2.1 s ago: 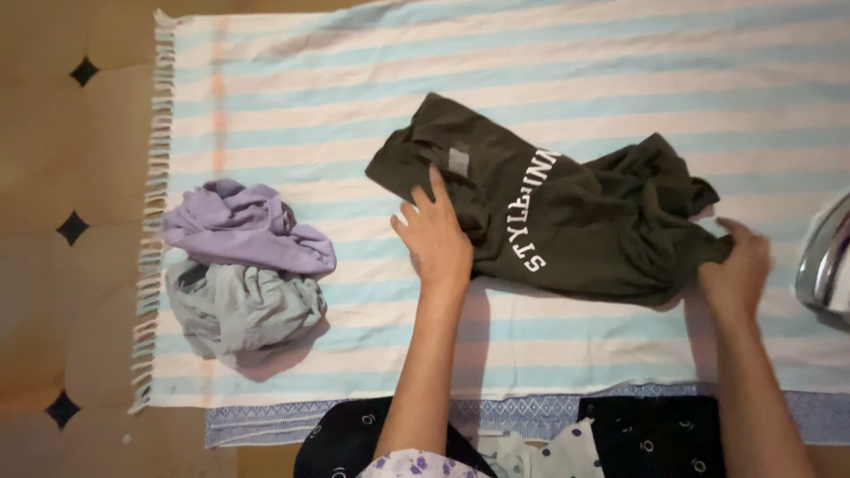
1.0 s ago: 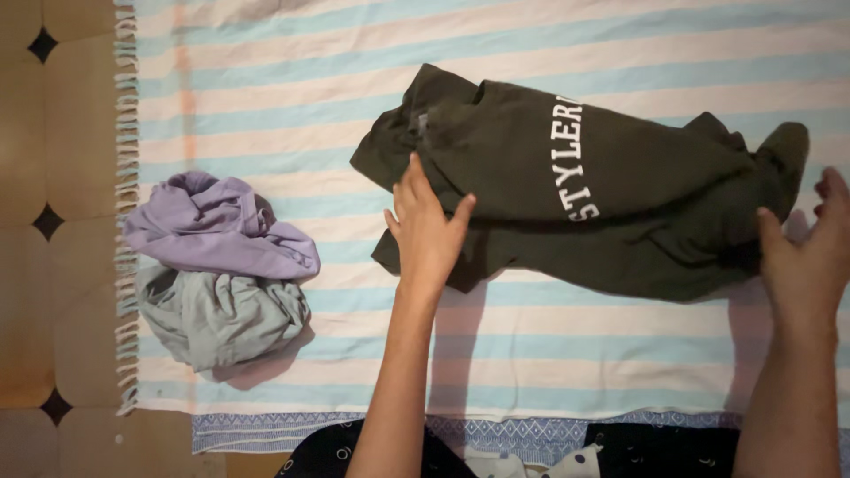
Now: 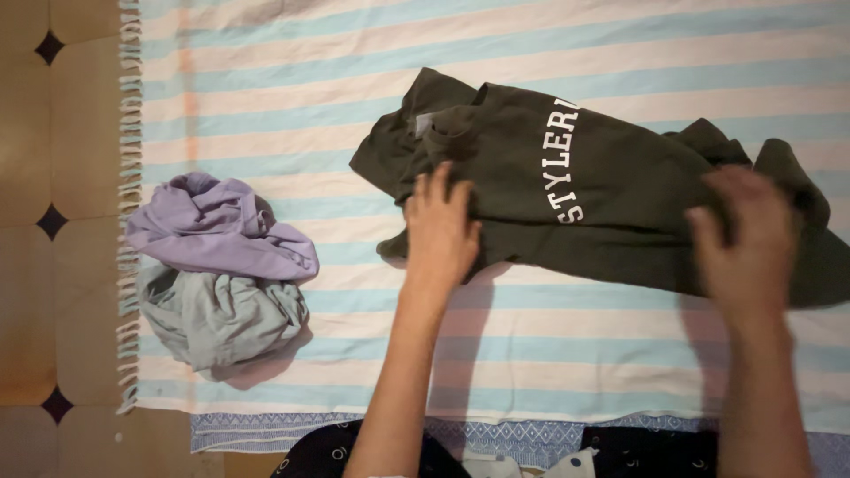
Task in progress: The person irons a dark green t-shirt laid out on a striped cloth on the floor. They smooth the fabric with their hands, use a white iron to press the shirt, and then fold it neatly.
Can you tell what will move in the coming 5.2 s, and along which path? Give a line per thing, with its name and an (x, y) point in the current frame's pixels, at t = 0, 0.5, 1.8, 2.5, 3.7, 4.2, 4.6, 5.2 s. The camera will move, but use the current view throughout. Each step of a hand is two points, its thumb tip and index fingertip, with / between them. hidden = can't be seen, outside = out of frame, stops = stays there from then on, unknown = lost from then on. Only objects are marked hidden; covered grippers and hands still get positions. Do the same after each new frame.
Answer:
dark green t-shirt with white lettering: (584, 189) (583, 188) (593, 185) (598, 168) (601, 187) (609, 198) (605, 196) (600, 186)
left hand: (474, 225)/(466, 180) (501, 260)/(517, 218) (482, 196)/(484, 181) (491, 211)/(494, 186) (456, 168)/(458, 145) (451, 189)/(412, 135) (465, 140)/(434, 72) (444, 206)/(398, 180)
right hand: (697, 220)/(713, 194) (570, 290)/(585, 212) (582, 221)/(575, 172) (563, 235)/(566, 194) (581, 264)/(581, 192) (667, 273)/(645, 207) (632, 283)/(621, 235) (700, 213)/(756, 161)

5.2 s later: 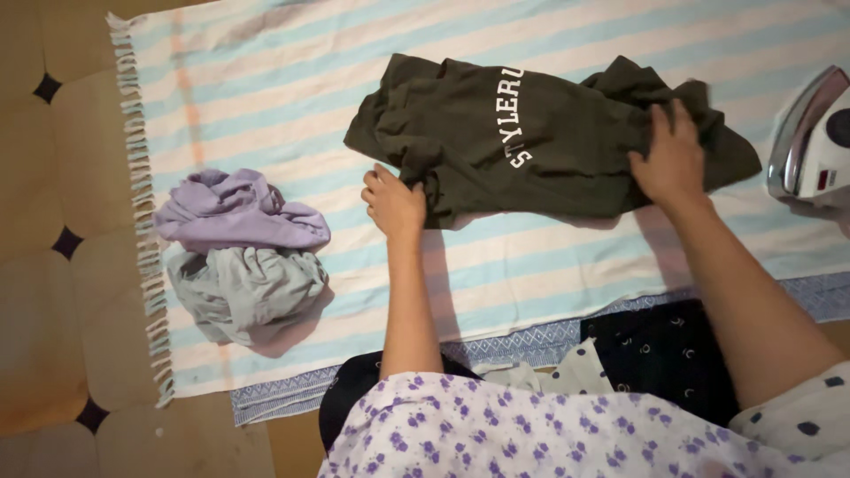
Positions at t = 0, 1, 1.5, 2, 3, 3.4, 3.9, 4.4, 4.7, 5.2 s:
dark green t-shirt with white lettering: (545, 143) (532, 141) (529, 133) (523, 141) (532, 133) (526, 138) (534, 122) (544, 146) stops
left hand: (420, 183)/(378, 168) (395, 168)/(378, 165) (379, 132)/(381, 126) (433, 146)/(405, 129) (393, 137)/(370, 122) (420, 140)/(391, 125) (405, 136)/(387, 116) (403, 136)/(395, 125) (429, 168)/(422, 156) (424, 160)/(415, 159)
right hand: (629, 155)/(660, 104) (671, 179)/(698, 157) (710, 106)/(694, 100) (608, 159)/(642, 111) (668, 104)/(718, 86) (607, 159)/(656, 115) (674, 92)/(702, 71) (707, 136)/(740, 129) (684, 160)/(724, 136) (704, 147)/(713, 121)

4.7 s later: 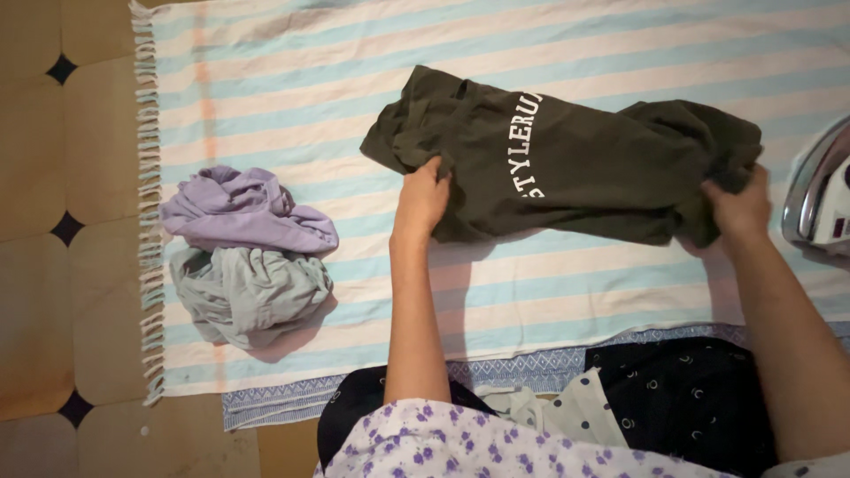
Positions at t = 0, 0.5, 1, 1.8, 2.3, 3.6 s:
left hand: (450, 175)/(442, 162) (445, 167)/(435, 165) (440, 173)/(431, 152) (479, 207)/(466, 198) (560, 189)/(541, 191) (460, 178)/(453, 157)
right hand: (704, 186)/(746, 165) (728, 176)/(740, 150) (775, 165)/(772, 161) (602, 169)/(627, 122) (539, 221)/(535, 176) (581, 215)/(578, 201)

